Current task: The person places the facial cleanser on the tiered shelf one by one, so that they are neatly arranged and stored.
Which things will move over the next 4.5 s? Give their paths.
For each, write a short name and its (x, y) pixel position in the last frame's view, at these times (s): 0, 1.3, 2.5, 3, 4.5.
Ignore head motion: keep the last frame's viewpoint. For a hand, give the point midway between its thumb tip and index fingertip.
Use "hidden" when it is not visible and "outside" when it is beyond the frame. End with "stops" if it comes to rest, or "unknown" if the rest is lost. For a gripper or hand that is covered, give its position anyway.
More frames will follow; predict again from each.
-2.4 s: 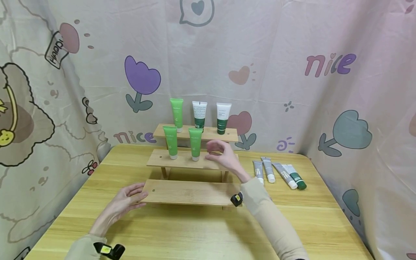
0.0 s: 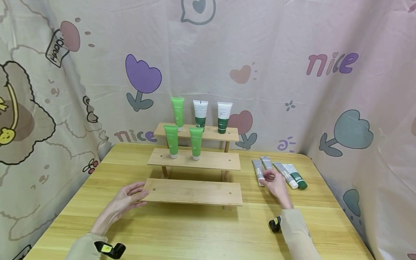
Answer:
gray tube with white cap: (259, 173) (257, 177) (258, 178) (257, 177) (261, 164)

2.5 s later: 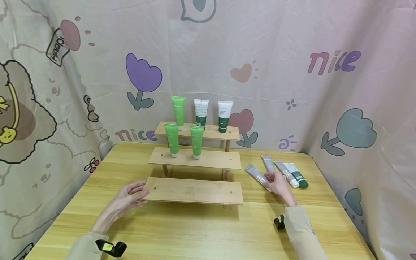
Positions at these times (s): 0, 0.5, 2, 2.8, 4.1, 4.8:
gray tube with white cap: (259, 177) (258, 176) (261, 163) (262, 158) (256, 149) (248, 145)
right hand: (261, 181) (262, 181) (264, 171) (264, 165) (254, 157) (245, 154)

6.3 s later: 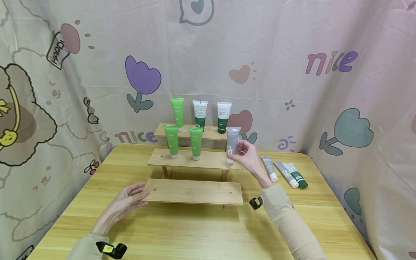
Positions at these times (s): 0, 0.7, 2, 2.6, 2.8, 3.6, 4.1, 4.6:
gray tube with white cap: (232, 144) (227, 145) (224, 145) stops
right hand: (228, 151) (222, 152) (219, 152) (219, 152) (219, 152) (218, 152) (220, 152) (239, 150)

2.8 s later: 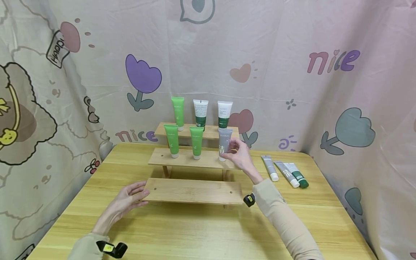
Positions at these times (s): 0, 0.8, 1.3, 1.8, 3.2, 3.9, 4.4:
right hand: (220, 151) (219, 151) (220, 151) (239, 149) (270, 172) stops

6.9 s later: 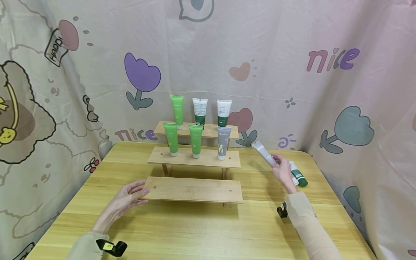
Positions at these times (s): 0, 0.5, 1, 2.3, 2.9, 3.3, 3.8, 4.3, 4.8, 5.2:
gray tube with white cap: (265, 154) (262, 145) (260, 137) (228, 138) (210, 148) (197, 154) (183, 161) (172, 168) (167, 170) (166, 172)
right hand: (270, 160) (266, 153) (261, 145) (226, 149) (203, 156) (190, 162) (177, 169) (165, 175) (161, 178) (161, 179)

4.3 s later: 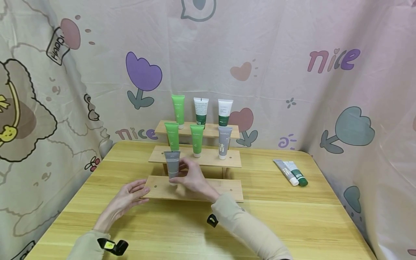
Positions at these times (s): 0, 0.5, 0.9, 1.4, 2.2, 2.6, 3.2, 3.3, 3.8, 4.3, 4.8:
gray tube with white cap: (173, 167) (168, 170) (167, 171) stops
right hand: (166, 174) (162, 177) (162, 178) (160, 178) (160, 178) (160, 178) (172, 177) (177, 176) (219, 168) (268, 164) (288, 173)

